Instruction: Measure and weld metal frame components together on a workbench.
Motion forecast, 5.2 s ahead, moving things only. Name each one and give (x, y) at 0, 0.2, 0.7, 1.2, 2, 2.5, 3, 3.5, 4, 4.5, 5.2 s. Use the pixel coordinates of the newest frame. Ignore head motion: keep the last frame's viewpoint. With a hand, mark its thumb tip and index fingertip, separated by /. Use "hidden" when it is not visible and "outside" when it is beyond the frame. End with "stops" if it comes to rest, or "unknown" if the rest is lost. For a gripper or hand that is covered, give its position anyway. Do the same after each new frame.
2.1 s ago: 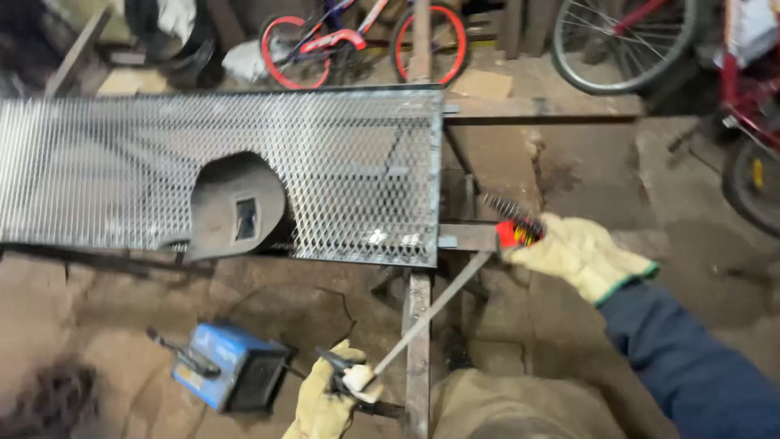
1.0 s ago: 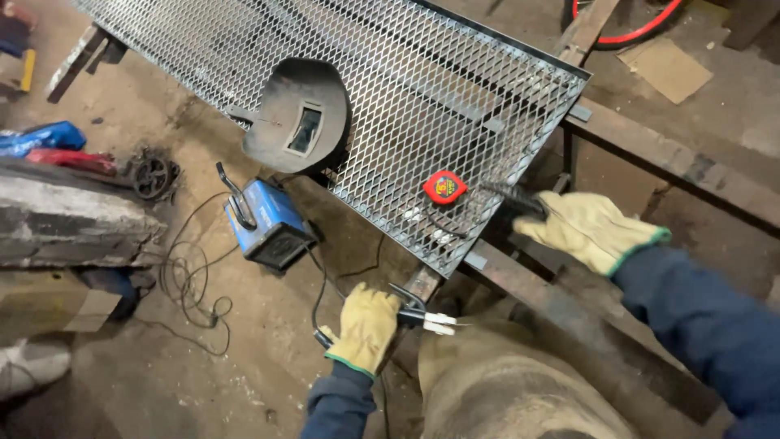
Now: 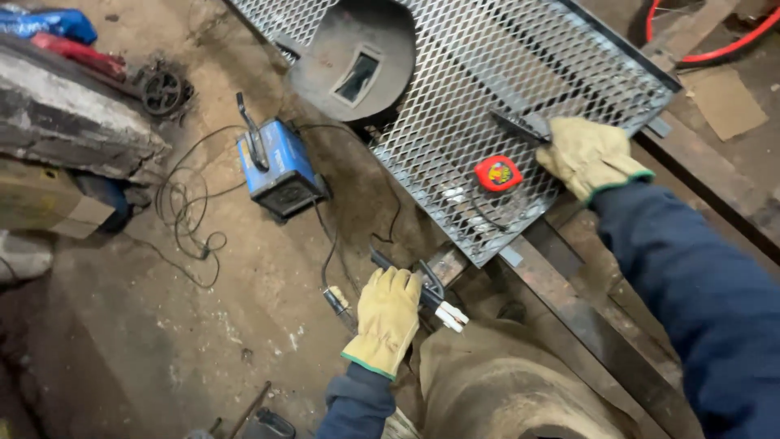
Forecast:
red tape measure: (497, 174) (497, 174) (472, 198) (499, 292) (533, 299) (547, 243) (506, 203) (498, 204) stops
chipping hammer with spring handle: (555, 141) (534, 134) (486, 145) stops
black and white electrode holder with welding rod: (420, 293) (420, 284) (408, 248) (402, 256) stops
left hand: (412, 294)/(415, 280) (415, 288)/(418, 272) (447, 285)/(423, 262) (507, 308)/(486, 287) (520, 307)/(512, 297) (498, 289)/(492, 293) (498, 283)/(484, 286) (476, 276)/(471, 265) (479, 276)/(475, 263) (466, 298)/(464, 282) (484, 270)/(482, 250)
right hand: (540, 158)/(556, 145) (503, 170)/(519, 140) (473, 211)/(463, 159) (520, 337)/(513, 260) (536, 320)/(511, 268) (565, 255)/(541, 245) (518, 206)/(493, 202) (507, 206)/(486, 199) stops

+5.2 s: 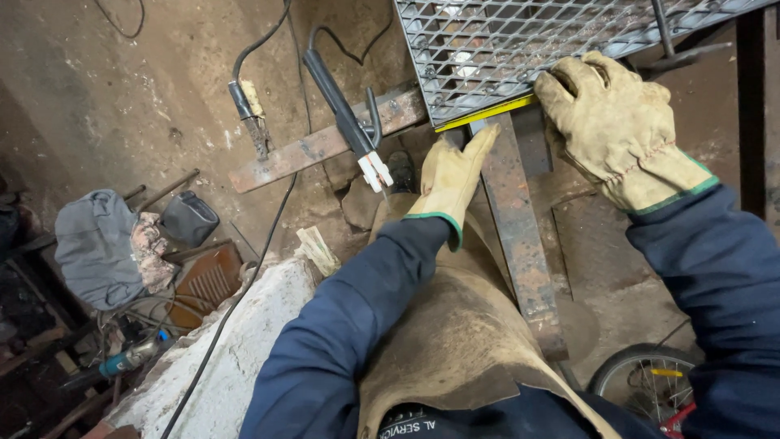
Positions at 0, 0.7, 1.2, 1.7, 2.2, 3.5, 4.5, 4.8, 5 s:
red tape measure: (550, 98) (549, 104) (550, 107) (551, 108) (554, 141) outside outside outside outside
left hand: (473, 162)/(487, 135) (456, 145)/(482, 136) (440, 196)/(492, 148) (444, 200)/(487, 154) (495, 200)/(485, 185) outside outside outside outside
right hand: (555, 108)/(541, 79) (553, 118)/(539, 84) (552, 118)/(541, 89) (554, 120)/(539, 87) (564, 146)/(544, 115) (667, 434)/(685, 409) outside outside outside

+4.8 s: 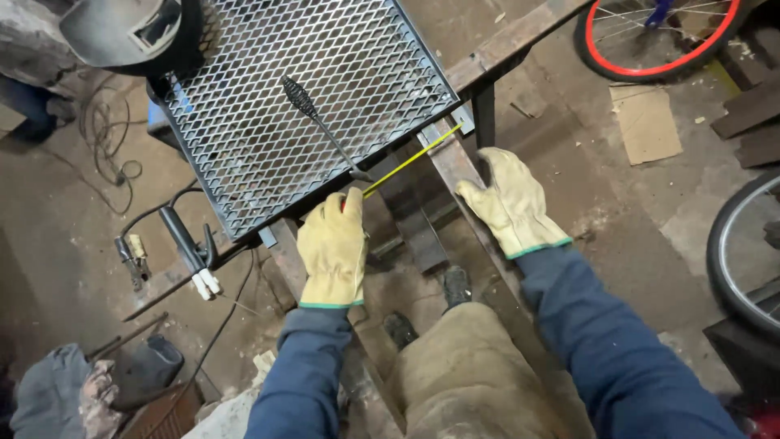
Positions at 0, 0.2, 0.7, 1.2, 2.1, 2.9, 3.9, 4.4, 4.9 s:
red tape measure: (352, 201) (352, 202) (322, 249) (320, 257) (365, 189) (350, 196) (342, 196) (337, 202) (327, 207)
chipping hammer with spring handle: (327, 133) (327, 133) (316, 128) (295, 95) (331, 173) stops
left hand: (353, 217)/(356, 195) (354, 210)/(359, 187) (331, 233)/(309, 206) (328, 242)/(304, 212) (374, 185)/(379, 168) (371, 209)/(375, 178) (370, 205)/(373, 179) (371, 205)/(371, 180) (368, 209)/(365, 178)
right hand: (463, 186)/(484, 149) (450, 179)/(469, 145) (342, 187)/(371, 176) (315, 153)/(298, 153) (453, 158)/(472, 141) (453, 161)/(463, 152) (452, 161)/(460, 155) (446, 159)/(452, 158) unknown

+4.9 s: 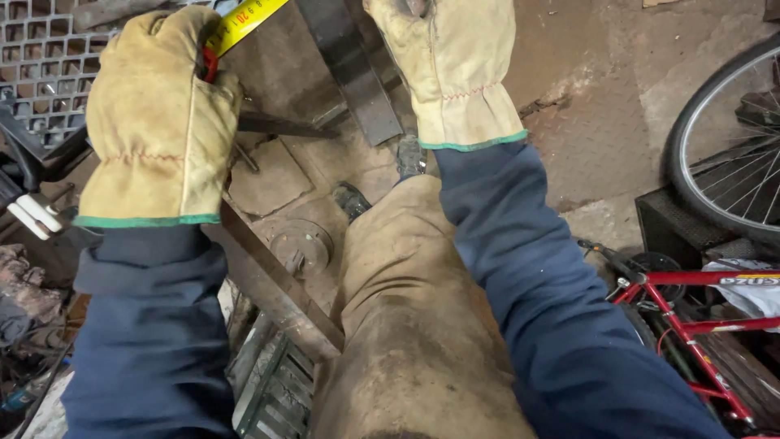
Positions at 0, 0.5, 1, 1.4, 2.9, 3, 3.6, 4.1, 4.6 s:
red tape measure: (205, 63) (204, 60) (197, 80) (298, 217) outside stops
chipping hammer with spring handle: (119, 9) (119, 9) (119, 9) (119, 9) (119, 9) (119, 9) (119, 9) outside outside
black and white electrode holder with welding rod: (12, 193) (12, 193) (12, 193) (12, 193) (12, 193) (12, 193) outside outside outside
left hand: (226, 84)/(204, 13) (231, 75)/(210, 20) (215, 96)/(178, 29) (293, 243)/(238, 163) (2, 363)/(19, 311) outside outside outside outside

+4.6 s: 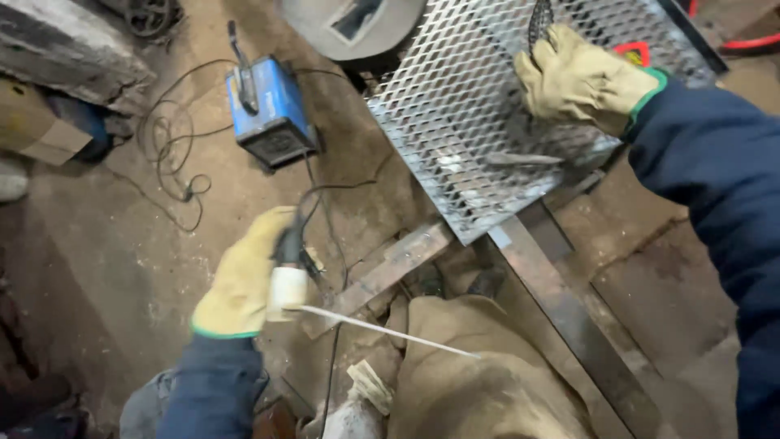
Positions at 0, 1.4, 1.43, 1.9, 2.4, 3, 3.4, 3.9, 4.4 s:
chipping hammer with spring handle: (531, 98) (539, 309) (541, 309) (545, 307) (543, 309) (552, 306) (554, 305) (545, 306) (546, 309)
black and white electrode holder with welding rod: (289, 254) (375, 390) (380, 393) (375, 404) (418, 419) (451, 424) (462, 425) (462, 411) (461, 405)
left hand: (279, 233)/(292, 214) (401, 413)/(395, 380) (405, 416)/(398, 387) (418, 404)/(413, 387) outside/(435, 408) outside/(445, 404) outside/(440, 409) outside/(459, 407) (466, 436)/(460, 398)
right hand: (566, 119)/(558, 99) (596, 343)/(573, 326) (595, 343)/(573, 326) (591, 345)/(567, 319) (584, 344)/(573, 323) (573, 337)/(569, 314) (576, 338)/(558, 316) (560, 339)/(557, 316) (556, 338)/(558, 314)

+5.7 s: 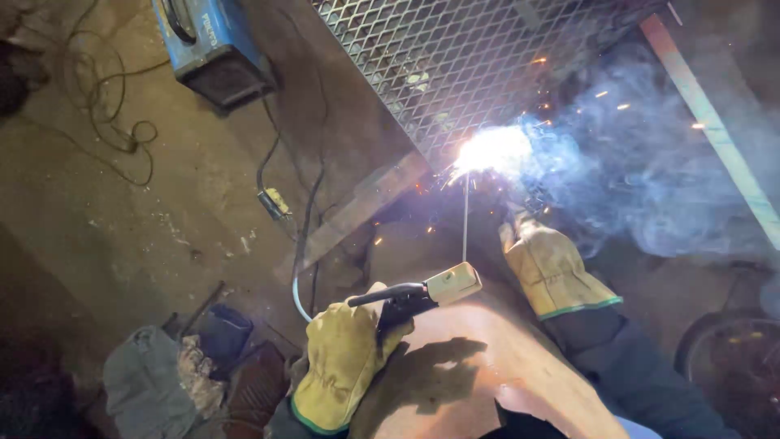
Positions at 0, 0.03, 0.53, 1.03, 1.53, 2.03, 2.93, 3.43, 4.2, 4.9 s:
left hand: (415, 324)/(398, 295) (414, 324)/(398, 294) (409, 324)/(399, 295) (410, 325)/(397, 297) (414, 325)/(411, 296) (409, 322)/(391, 305) (403, 344)/(388, 326) (409, 331)/(391, 316) (412, 323)/(404, 293) (413, 323)/(407, 291)
right hand: (497, 198)/(498, 181) (496, 197)/(497, 181) (502, 215)/(501, 192) (506, 230)/(504, 206) (507, 234)/(504, 219) (507, 234)/(507, 214) (509, 210)/(508, 196) (496, 206)/(496, 191) (511, 234)/(509, 212) (508, 230)/(505, 210)

